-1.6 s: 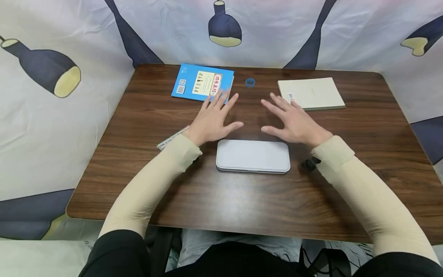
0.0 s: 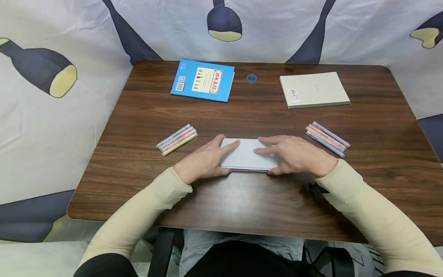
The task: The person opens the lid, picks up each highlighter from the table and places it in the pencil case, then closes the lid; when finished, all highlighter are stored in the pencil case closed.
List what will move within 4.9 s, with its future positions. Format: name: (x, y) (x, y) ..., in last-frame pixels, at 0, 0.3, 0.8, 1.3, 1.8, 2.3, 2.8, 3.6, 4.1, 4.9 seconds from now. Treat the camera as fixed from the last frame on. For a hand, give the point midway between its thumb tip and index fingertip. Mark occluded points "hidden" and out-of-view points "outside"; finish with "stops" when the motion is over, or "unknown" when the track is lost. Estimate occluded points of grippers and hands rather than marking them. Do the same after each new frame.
white pencil case: (249, 155) (251, 155) (254, 155) (255, 158) (255, 151) (256, 147) (255, 146) stops
right hand: (257, 163) (258, 160) (261, 157) (263, 148) (263, 120) (261, 115) (261, 117) (304, 128) (331, 146) (328, 150)

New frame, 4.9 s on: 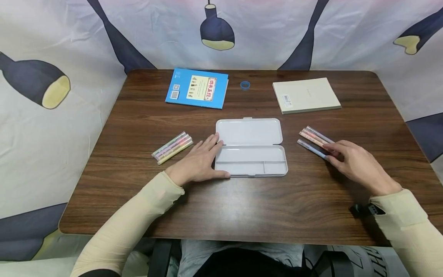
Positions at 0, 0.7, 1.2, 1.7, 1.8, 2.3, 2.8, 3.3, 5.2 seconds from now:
blue highlighter: (316, 152) (317, 151) (316, 151) (316, 151) (316, 151) (306, 145) (282, 142) (251, 147) (237, 151)
right hand: (321, 153) (319, 154) (319, 154) (320, 154) (319, 154) (309, 149) (281, 144) (257, 150) (239, 153)

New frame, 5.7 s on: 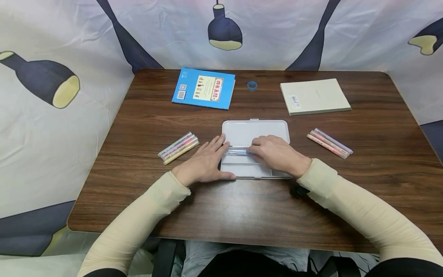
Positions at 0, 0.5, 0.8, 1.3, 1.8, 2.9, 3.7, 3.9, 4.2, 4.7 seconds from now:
pale peach highlighter: (326, 147) (326, 147) (326, 147) (326, 147) (326, 147) (320, 145) (320, 145) (320, 145) (318, 145) (301, 144)
right hand: (245, 155) (252, 153) (276, 146) (318, 144) (324, 148) (322, 149) (321, 149) (322, 149) (319, 148) (299, 146)

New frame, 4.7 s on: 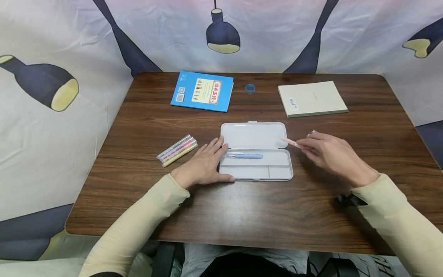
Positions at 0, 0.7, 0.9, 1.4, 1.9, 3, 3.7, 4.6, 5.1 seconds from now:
pale peach highlighter: (298, 145) (255, 149) (245, 152) (239, 158) (238, 158) (238, 158) (239, 158) (238, 158) (242, 160)
right hand: (297, 147) (256, 152) (248, 156) (240, 160) (238, 161) (237, 160) (238, 161) (238, 160) (265, 153)

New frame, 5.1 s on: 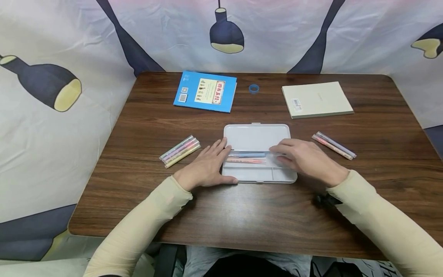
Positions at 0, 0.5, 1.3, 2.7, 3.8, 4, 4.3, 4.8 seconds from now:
coral pink highlighter: (332, 148) (332, 148) (332, 148) (331, 148) (316, 146) (307, 147) (288, 149) (258, 153)
right hand: (269, 155) (319, 145) (332, 150) (332, 151) (319, 151) (309, 150) (290, 150) (265, 156)

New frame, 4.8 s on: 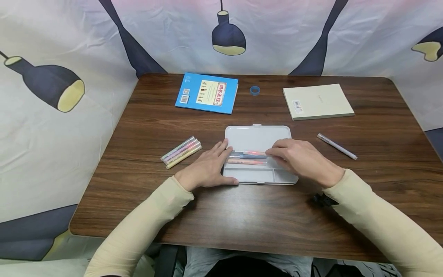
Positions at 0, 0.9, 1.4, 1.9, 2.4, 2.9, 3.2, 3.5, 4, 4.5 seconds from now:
coral pink highlighter: (260, 154) (245, 162) stops
right hand: (266, 157) (247, 165) (245, 165) (245, 164) (246, 165) (250, 163) (273, 155) (313, 145) (335, 146) (336, 147)

